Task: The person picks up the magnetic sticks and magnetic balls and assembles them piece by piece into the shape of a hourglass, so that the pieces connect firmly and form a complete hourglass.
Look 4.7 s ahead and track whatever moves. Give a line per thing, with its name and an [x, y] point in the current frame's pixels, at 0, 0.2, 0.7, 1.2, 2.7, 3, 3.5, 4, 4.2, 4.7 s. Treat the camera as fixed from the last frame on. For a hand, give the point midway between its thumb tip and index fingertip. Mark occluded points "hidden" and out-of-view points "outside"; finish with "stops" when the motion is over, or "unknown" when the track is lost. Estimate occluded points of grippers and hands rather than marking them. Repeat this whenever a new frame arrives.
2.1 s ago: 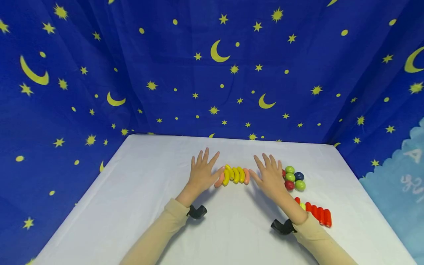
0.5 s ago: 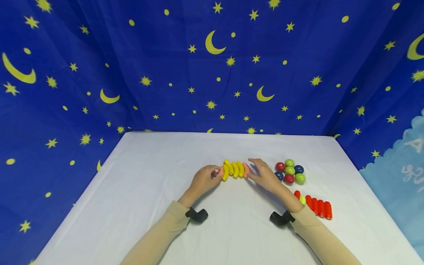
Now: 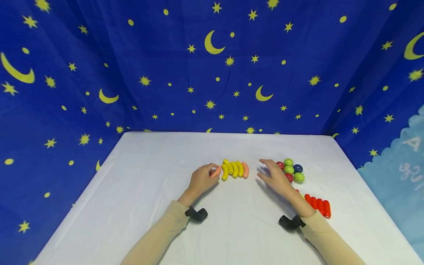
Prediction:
pink curved magnetic stick: [217, 172] [214, 170] [211, 172] [208, 168] [226, 183] [226, 185] [223, 192] [222, 196] [221, 196] [219, 197]
dark blue magnetic ball: [277, 175] [277, 175] [276, 175] [273, 175] [241, 175] [238, 177] [233, 181] [232, 187] stops
left hand: [216, 172] [214, 170] [214, 171] [210, 166] [224, 183] [225, 184] [226, 186] stops
right hand: [257, 167] [262, 168] [270, 172] [267, 174] [236, 175] [233, 177] [230, 181] [239, 170] [242, 169] [245, 167]

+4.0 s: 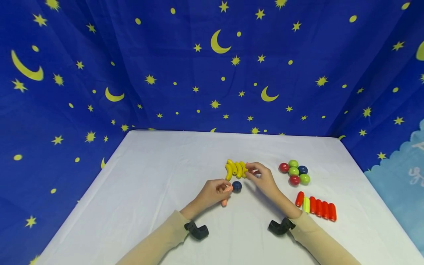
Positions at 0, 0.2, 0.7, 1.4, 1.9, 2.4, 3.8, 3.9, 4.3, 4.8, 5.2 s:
pink curved magnetic stick: [226, 196] [225, 196] [223, 197] [221, 197] [218, 196] [217, 198] [217, 208] [217, 209] [219, 209] [222, 212] [222, 215]
pink curved magnetic stick: [250, 170] [250, 170] [251, 169] [256, 170] [246, 175] [241, 183] [237, 188] [236, 188] [236, 187] [232, 187] [230, 189]
dark blue magnetic ball: [237, 187] [236, 187] [234, 188] [232, 187] [228, 185] [226, 186] [223, 190] [223, 190] [222, 190] [221, 192] [222, 199]
right hand: [244, 170] [247, 169] [249, 168] [257, 170] [247, 176] [241, 183] [261, 175] [268, 174] [287, 172] [290, 177] [286, 179]

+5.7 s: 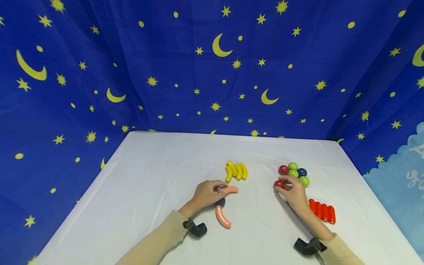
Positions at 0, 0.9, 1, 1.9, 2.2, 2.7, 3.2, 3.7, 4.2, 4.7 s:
pink curved magnetic stick: [222, 218] [221, 218] [221, 218] [225, 223] [226, 225] [228, 227] [231, 225] [232, 223] [233, 223] [235, 226]
pink curved magnetic stick: [229, 190] [230, 190] [230, 190] [226, 190] [224, 192] [224, 193] [222, 193] [220, 193] [221, 193] [219, 198]
dark blue magnetic ball: [221, 202] [220, 201] [220, 201] [219, 206] [218, 209] [219, 211] [220, 211] [220, 210] [220, 210] [221, 214]
red magnetic ball: [280, 185] [249, 190] [246, 190] [238, 190] [236, 191] [235, 191] [231, 189] stops
yellow curved magnetic stick: [244, 172] [244, 172] [244, 172] [244, 172] [244, 171] [246, 170] [251, 172] [255, 181] [245, 187] [243, 190]
right hand: [276, 183] [246, 189] [244, 189] [244, 178] [244, 171] [244, 170] [251, 174] [255, 183] [245, 189] [243, 191]

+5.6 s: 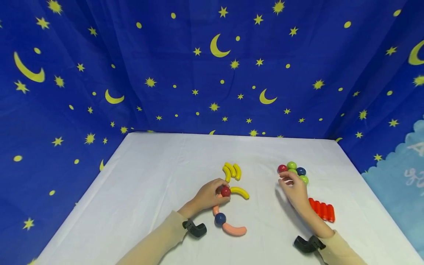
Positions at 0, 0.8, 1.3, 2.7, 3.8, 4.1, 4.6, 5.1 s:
pink curved magnetic stick: [235, 231] [236, 228] [235, 227] [236, 225] [234, 224] [234, 223] [241, 218] [250, 209]
dark blue magnetic ball: [220, 219] [220, 221] [220, 220] [220, 219] [220, 218] [219, 218] [227, 217] [238, 214]
red magnetic ball: [225, 191] [219, 190] [218, 190] [216, 188] [215, 187] [215, 187] [216, 188] [219, 190]
yellow curved magnetic stick: [240, 192] [233, 190] [232, 190] [231, 189] [230, 187] [230, 187] [231, 188] [234, 187]
green magnetic ball: [303, 180] [302, 181] [303, 182] [245, 196] [241, 196] [241, 197] [242, 197] [247, 193]
right hand: [278, 178] [301, 179] [302, 180] [242, 196] [231, 221] [230, 224] [237, 218] [244, 209]

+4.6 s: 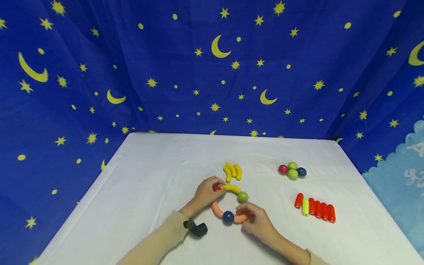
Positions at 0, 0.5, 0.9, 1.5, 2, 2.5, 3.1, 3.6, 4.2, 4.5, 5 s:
pink curved magnetic stick: [242, 218] [251, 209] stops
pink curved magnetic stick: [216, 208] [225, 208] stops
dark blue magnetic ball: [228, 217] [239, 214] stops
green magnetic ball: [242, 197] [247, 193] stops
red straight magnetic stick: [331, 213] [331, 213] [331, 213] [331, 213] [331, 213] [331, 213] [333, 214] [335, 214] [315, 194] [294, 187] [264, 182]
right hand: [238, 217] [245, 209] [247, 207] [263, 193] [301, 191] [330, 202] [334, 206] [336, 204] [317, 188] [295, 181] [264, 178]

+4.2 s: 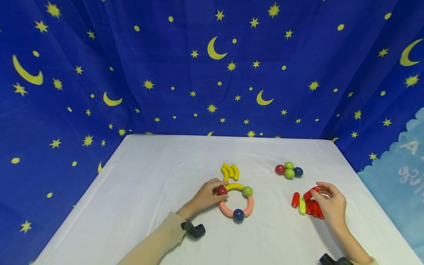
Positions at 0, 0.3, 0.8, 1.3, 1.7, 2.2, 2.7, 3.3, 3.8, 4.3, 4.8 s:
red straight magnetic stick: [311, 193] [291, 186] [261, 182] [251, 184] stops
red straight magnetic stick: [321, 212] [321, 212] [321, 212] [321, 212] [321, 212] [321, 212] [321, 212] [321, 212] [321, 211] [323, 210] [310, 200]
right hand: [313, 187] [291, 180] [261, 178] [249, 181] [249, 182] [267, 183] [295, 189] [318, 200] [321, 202] [327, 199] [311, 190]

